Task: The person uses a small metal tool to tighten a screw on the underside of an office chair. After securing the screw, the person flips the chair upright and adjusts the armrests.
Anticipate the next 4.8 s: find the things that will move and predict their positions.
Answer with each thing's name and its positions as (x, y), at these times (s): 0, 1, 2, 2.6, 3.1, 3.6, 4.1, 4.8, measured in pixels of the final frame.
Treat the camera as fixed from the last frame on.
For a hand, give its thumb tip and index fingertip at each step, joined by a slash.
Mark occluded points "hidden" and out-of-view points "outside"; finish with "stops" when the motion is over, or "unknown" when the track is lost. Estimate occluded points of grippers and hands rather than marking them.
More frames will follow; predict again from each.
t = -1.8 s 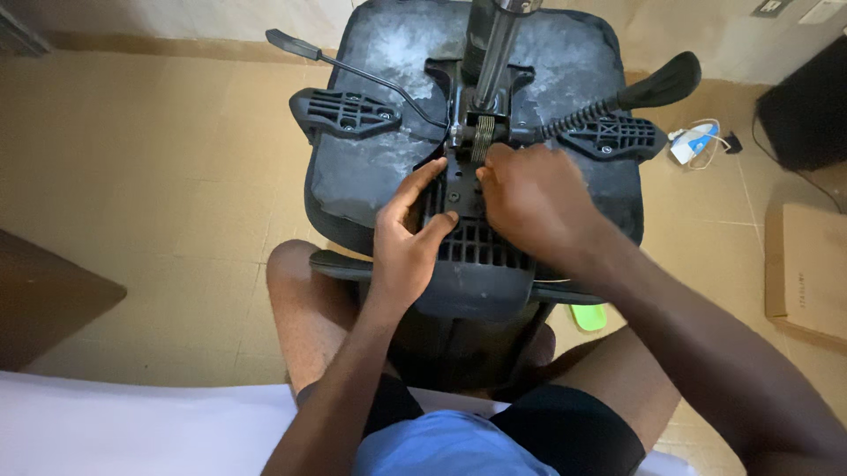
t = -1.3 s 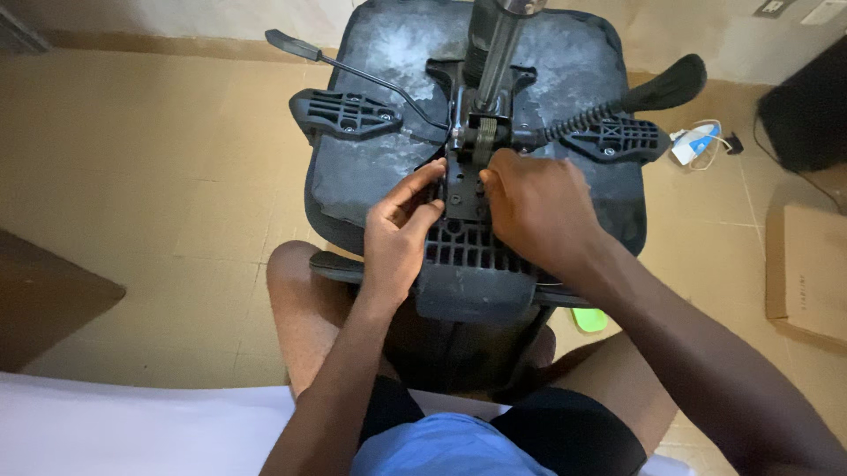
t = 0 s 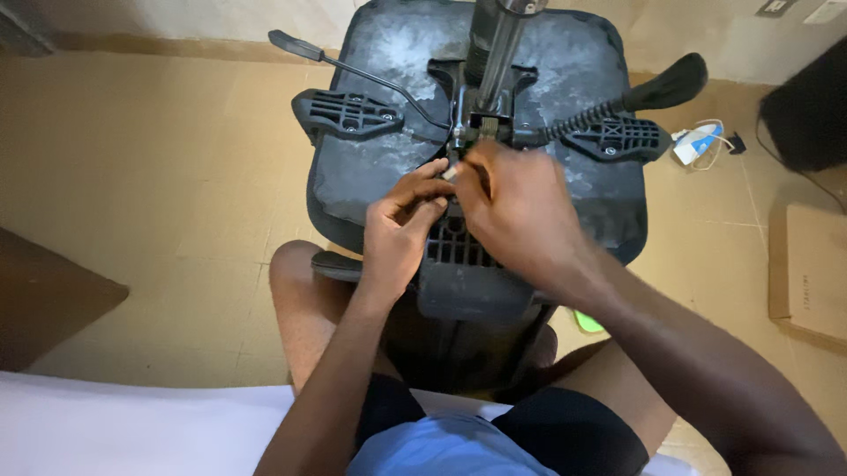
silver L-shaped hex key: (451, 172) (463, 183) (462, 187) (465, 188) (488, 154) (486, 174) stops
right hand: (463, 168)/(477, 175) (484, 186)/(468, 181) (473, 193)/(464, 183) (481, 190)/(479, 184) (501, 157)/(507, 159) (496, 179)/(492, 168) (502, 177)/(508, 178) (492, 176)/(499, 182)

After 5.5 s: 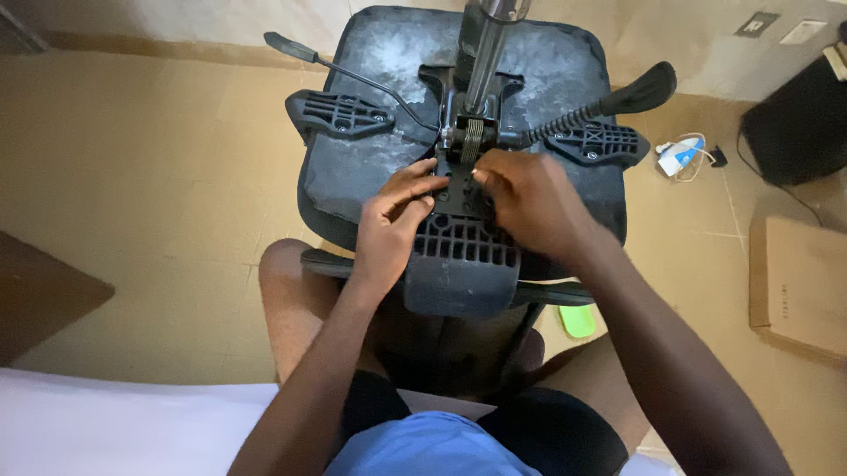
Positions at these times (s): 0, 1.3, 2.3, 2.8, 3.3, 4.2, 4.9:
silver L-shaped hex key: (475, 172) (499, 189) (496, 189) (500, 171) (506, 150) (442, 183) (447, 182)
left hand: (427, 201)/(444, 182) (424, 203)/(444, 185) (423, 202)/(443, 183) (418, 197)/(441, 178) (422, 200)/(435, 182) (426, 202)/(439, 186) (416, 193)/(429, 170)
right hand: (479, 177)/(480, 175) (510, 196)/(492, 180) (510, 194)/(499, 180) (497, 208)/(509, 208) (524, 158)/(518, 148) (457, 182)/(434, 175) (457, 188)/(474, 183)

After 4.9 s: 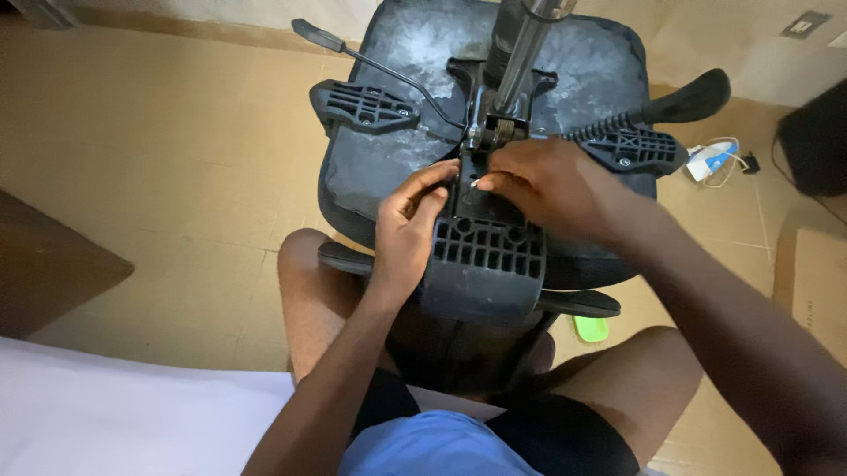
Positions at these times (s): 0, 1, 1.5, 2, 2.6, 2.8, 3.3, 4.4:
silver L-shaped hex key: (475, 182) (478, 182) (476, 185) (476, 184) (477, 183) (477, 183) (477, 183) (527, 190)
left hand: (441, 192)/(456, 168) (451, 197)/(462, 184) (452, 200)/(463, 190) (453, 199)/(466, 188) (438, 191)/(448, 166) (439, 192)/(448, 167) (440, 190)/(456, 178) (453, 200)/(469, 186)
right hand: (486, 190)/(503, 185) (491, 183)/(487, 174) (498, 191)/(476, 181) (499, 184)/(476, 177) (484, 180)/(501, 179) (493, 182)/(504, 186) (487, 192)/(492, 186) (549, 191)/(525, 179)

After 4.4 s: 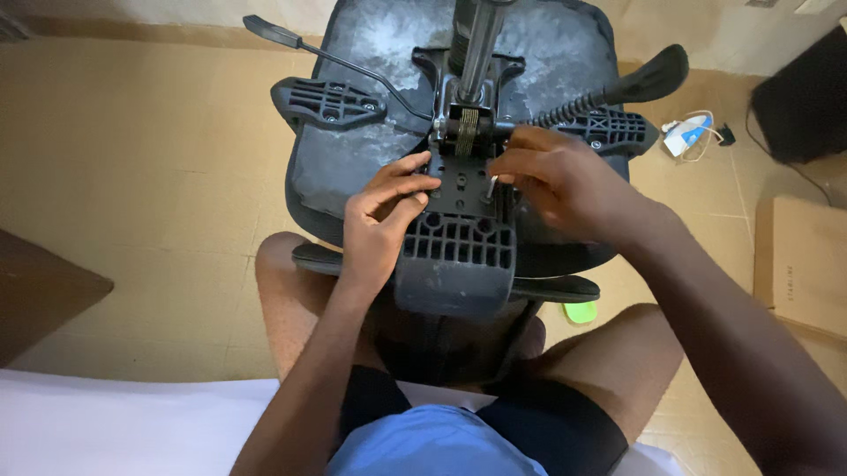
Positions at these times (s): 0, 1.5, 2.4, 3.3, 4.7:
silver L-shaped hex key: (492, 182) (491, 185) hidden (479, 161) (469, 166)
left hand: (420, 196)/(435, 181) (456, 247)/(458, 182) (441, 218)/(439, 168) (436, 196)/(448, 166) (445, 198)/(460, 174)
right hand: (514, 183)/(489, 171) (508, 191)/(496, 178) (495, 182)/(497, 181) (491, 162)/(491, 155) (486, 172)/(484, 171)

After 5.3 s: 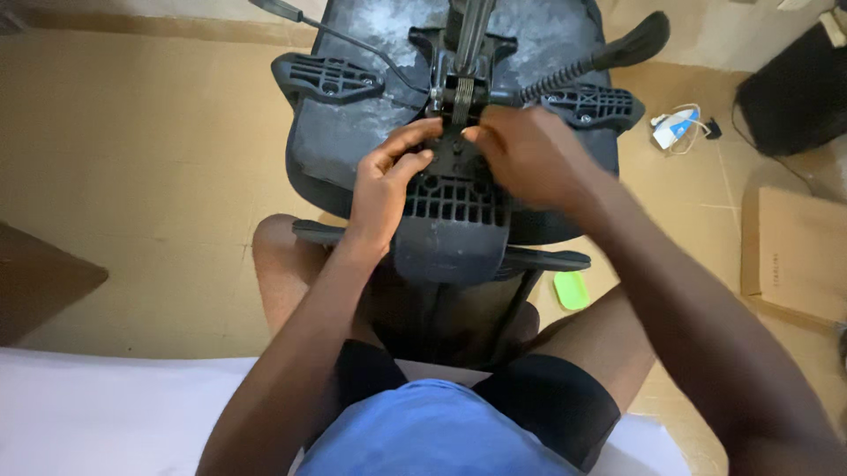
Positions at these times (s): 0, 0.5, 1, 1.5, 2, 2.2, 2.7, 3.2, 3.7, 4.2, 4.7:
silver L-shaped hex key: hidden hidden (474, 126) (478, 130) (589, 224) (668, 263) (726, 325) (657, 273) (572, 287) (539, 295) (524, 300)
left hand: (426, 155)/(441, 128) (425, 170)/(436, 126) (434, 172)/(443, 143) (466, 135)/(459, 134) (598, 246)/(611, 217) (697, 282)/(712, 264) (795, 327)/(788, 330) (677, 244)/(673, 247) (581, 249)/(573, 249) (565, 274)/(553, 270) (566, 278)/(551, 274)
right hand: (466, 133)/(486, 141) (467, 137)/(485, 155) (489, 134)/(488, 133) (496, 141)/(500, 139) (648, 250)/(637, 247) (750, 301)/(731, 292) (830, 369)/(812, 370) (723, 280)/(712, 282) (612, 278)/(606, 278) (577, 280)/(572, 280) (569, 289)/(568, 285)

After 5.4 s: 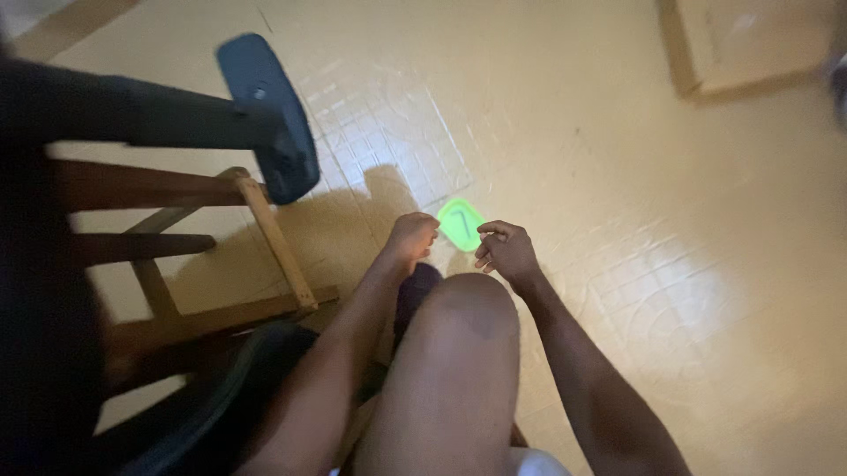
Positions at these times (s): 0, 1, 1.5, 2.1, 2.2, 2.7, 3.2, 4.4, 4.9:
black office chair: (40, 238) (40, 238) (40, 238) (40, 238) (40, 238) (40, 238) (119, 79) (182, 72) (166, 89)
left hand: (435, 224)/(437, 226) outside outside unknown
right hand: (484, 236)/(477, 232) outside unknown

